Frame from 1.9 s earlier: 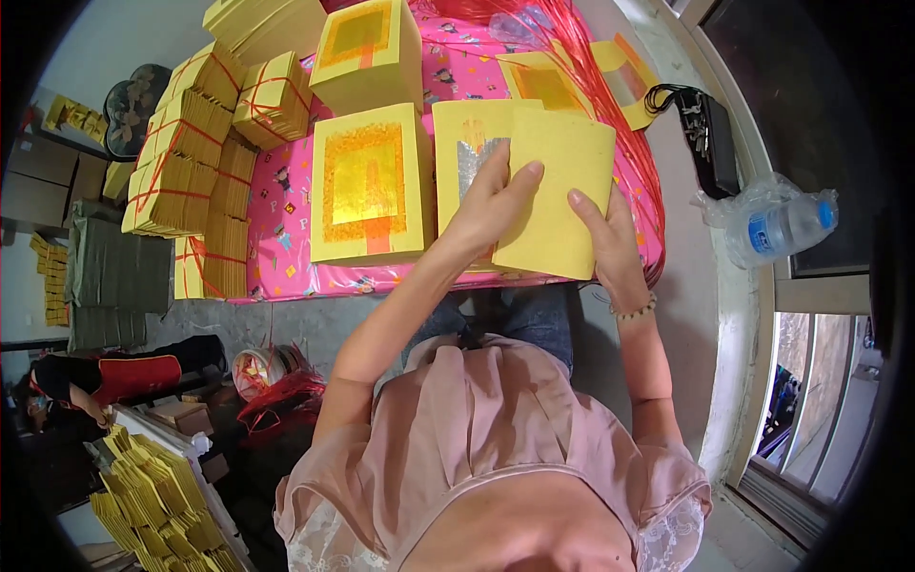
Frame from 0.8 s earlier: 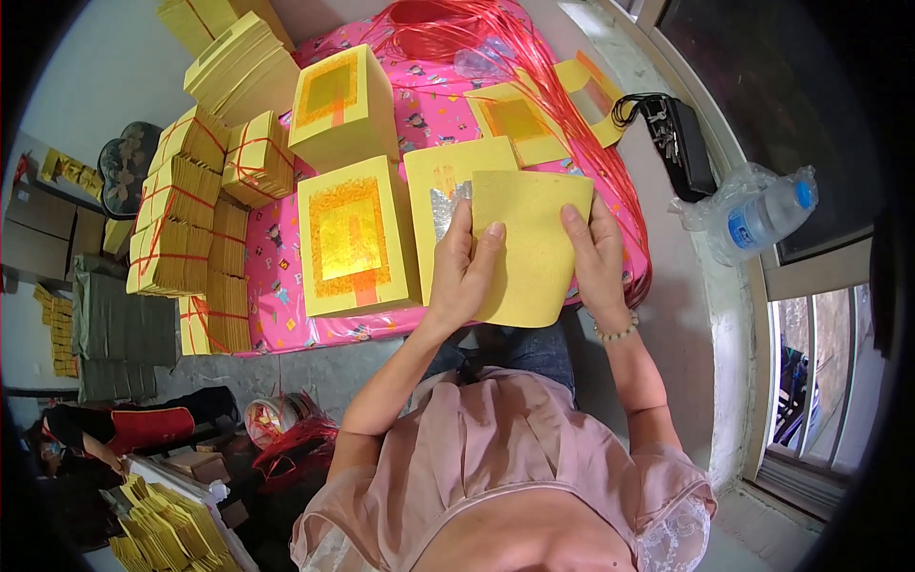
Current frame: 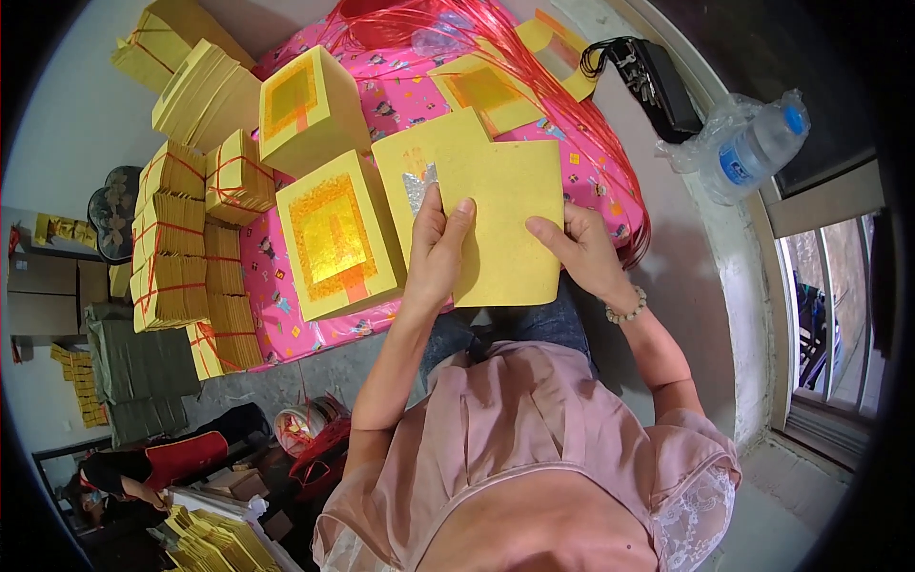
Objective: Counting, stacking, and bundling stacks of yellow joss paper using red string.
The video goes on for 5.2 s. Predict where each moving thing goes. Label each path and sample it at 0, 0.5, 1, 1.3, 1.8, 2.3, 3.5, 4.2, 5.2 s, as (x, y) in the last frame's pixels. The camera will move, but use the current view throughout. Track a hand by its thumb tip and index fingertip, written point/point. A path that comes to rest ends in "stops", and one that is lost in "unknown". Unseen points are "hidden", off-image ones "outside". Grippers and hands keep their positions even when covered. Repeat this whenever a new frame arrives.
yellow joss paper with silver foil: (500, 223) (497, 209) (531, 228) (545, 240) (575, 179) (566, 187) (581, 225) stops
yellow joss paper with silver foil: (417, 183) (417, 183) (417, 183) (417, 183) (417, 183) (417, 183) (427, 205) (421, 162) (431, 149)
left hand: (470, 202)/(465, 168) (467, 189)/(462, 161) (515, 214)/(504, 177) (532, 215)/(529, 190) (456, 223)/(446, 203) (453, 290)/(449, 246) (440, 260)/(433, 259) (465, 233)/(449, 193) (480, 196)/(449, 147)
right hand: (530, 225)/(522, 222) (533, 238)/(529, 254) (577, 189)/(559, 185) (587, 187)/(576, 183) (622, 180)/(620, 178) (595, 178)/(604, 163) (510, 248)/(508, 238) (468, 132)/(472, 125) (425, 125)/(425, 122)

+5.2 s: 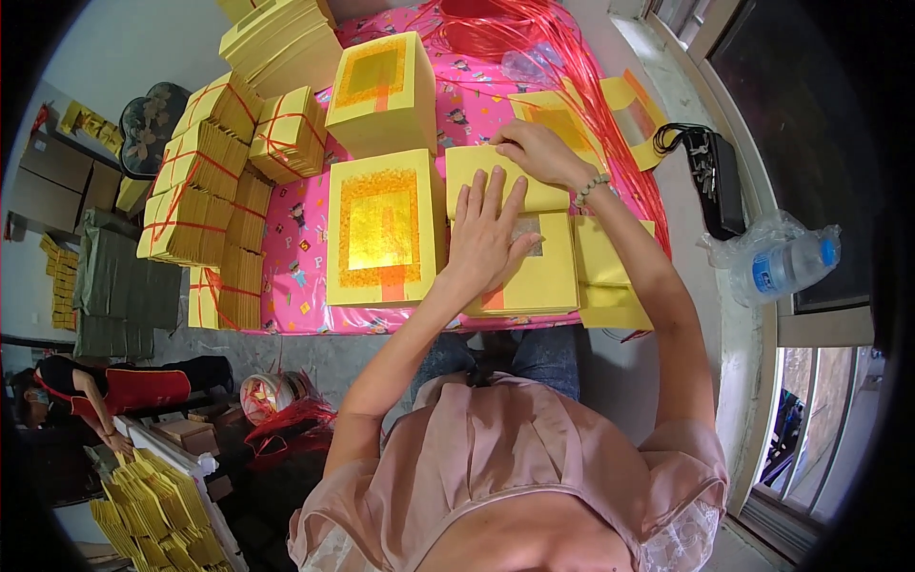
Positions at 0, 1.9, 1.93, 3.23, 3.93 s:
yellow joss paper with silver foil: (508, 176) (505, 177) (506, 176) (505, 168) (607, 198)
left hand: (535, 235)/(523, 179) (537, 247)/(527, 192) (536, 248)/(525, 191) (497, 208)/(498, 171) (571, 273)/(600, 247)
right hand: (500, 148)/(500, 145) (535, 244)/(533, 192) (535, 245)/(532, 193) (530, 207)/(521, 185) (649, 228)/(635, 209)

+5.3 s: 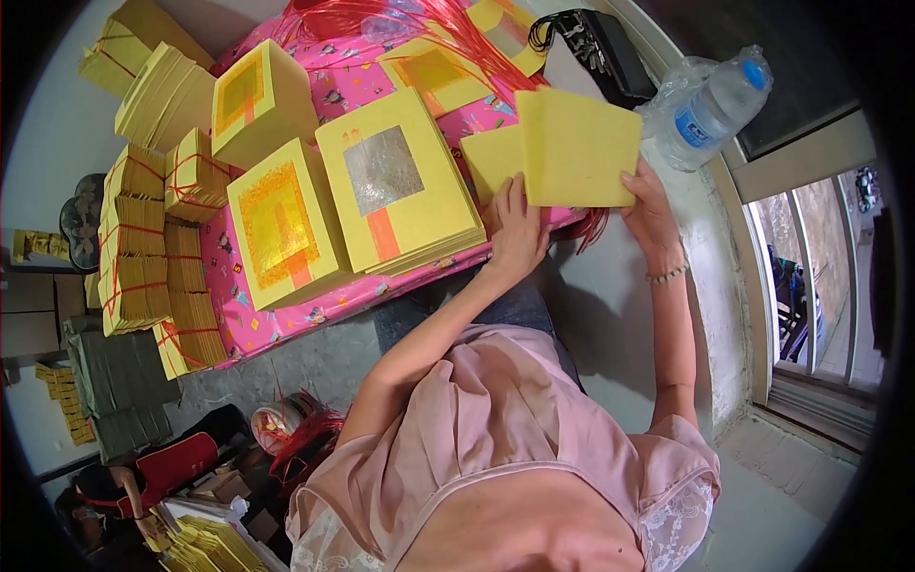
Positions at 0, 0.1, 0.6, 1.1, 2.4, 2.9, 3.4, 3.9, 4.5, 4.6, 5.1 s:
yellow joss paper with silver foil: (579, 149) (557, 148) (517, 154) (514, 156) (511, 156) (507, 158) (463, 153) stops
yellow joss paper with silver foil: (389, 177) (389, 177) (389, 177) (389, 177) (389, 177) (389, 177) (389, 177) (367, 179) stops
left hand: (543, 228)/(533, 183) (544, 224)/(529, 180) (548, 233)/(529, 184) (541, 243)/(524, 189) (534, 241)/(526, 185) (545, 238)/(527, 184) (534, 284)/(538, 249) (404, 267)/(393, 242) (391, 262)/(381, 237) stops
right hand: (629, 169)/(613, 142) (604, 164)/(591, 142) (551, 156)/(551, 150) (549, 159)/(551, 149) (554, 173)/(559, 150) (558, 169)/(558, 147) (499, 195)/(489, 165) (468, 227)/(462, 213) (459, 212)/(465, 213) stops

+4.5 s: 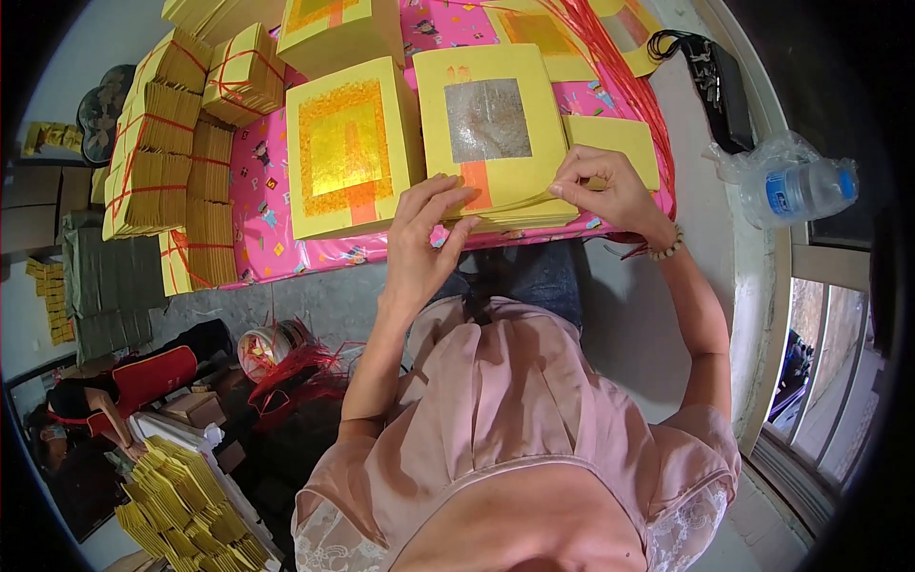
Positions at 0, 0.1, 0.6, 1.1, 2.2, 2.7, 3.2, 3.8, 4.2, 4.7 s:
yellow joss paper with silver foil: (489, 127) (489, 128) (489, 127) (487, 116) (482, 79) (485, 82) stops
left hand: (471, 221)/(468, 192) (471, 221)/(469, 192) (472, 222)/(467, 192) (464, 190)/(464, 173) (528, 142)/(503, 84) (527, 141)/(505, 87) (525, 141)/(510, 91) stops
right hand: (557, 191)/(561, 194) (557, 192)/(560, 193) (557, 191)/(561, 194) (560, 183)/(556, 155) (473, 52)/(473, 37) (473, 57)/(473, 46) (475, 60)/(475, 45) (477, 58)/(475, 44) (466, 62)/(464, 51) (464, 61)/(462, 50)

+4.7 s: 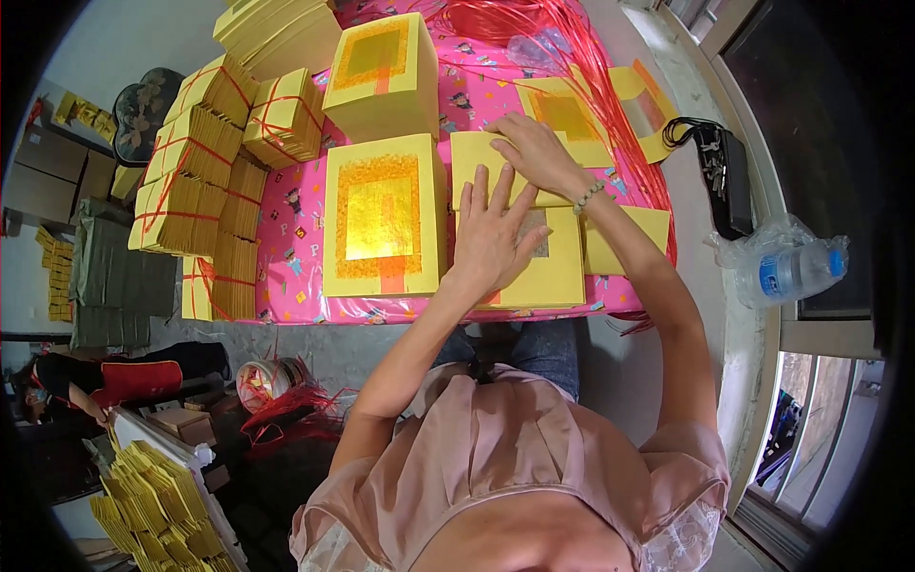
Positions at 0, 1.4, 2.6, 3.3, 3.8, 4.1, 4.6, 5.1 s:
yellow joss paper with silver foil: (510, 167) (512, 166) (558, 190) (649, 233) (616, 231) stops
right hand: (496, 144)/(495, 132) (541, 248)/(534, 196) (621, 213)/(632, 184) (677, 247)/(672, 235) (652, 243)/(650, 240) (645, 244)/(650, 240) (644, 246)/(651, 241) (651, 253)/(665, 242)

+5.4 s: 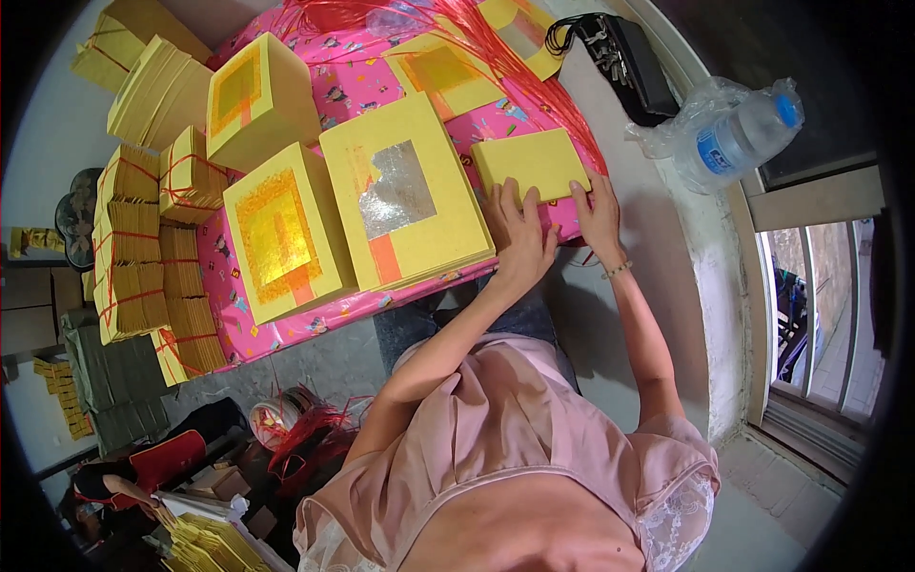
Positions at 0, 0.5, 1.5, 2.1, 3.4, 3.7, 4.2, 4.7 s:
yellow joss paper with torn silver foil: (399, 190) (399, 190) (399, 190) (399, 190) (397, 183) (390, 173) (390, 138) (398, 142)
left hand: (553, 228)/(532, 190) (550, 230)/(534, 190) (556, 246)/(534, 188) (445, 325)/(457, 314) outside (388, 505)/(405, 512) (433, 203)/(406, 144) unknown
right hand: (576, 184)/(584, 166) (572, 184)/(581, 167) (548, 188)/(535, 160) (479, 256)/(466, 219) (473, 217)/(474, 204) (461, 191)/(467, 181) (410, 96)/(428, 97) (381, 98)/(387, 92)

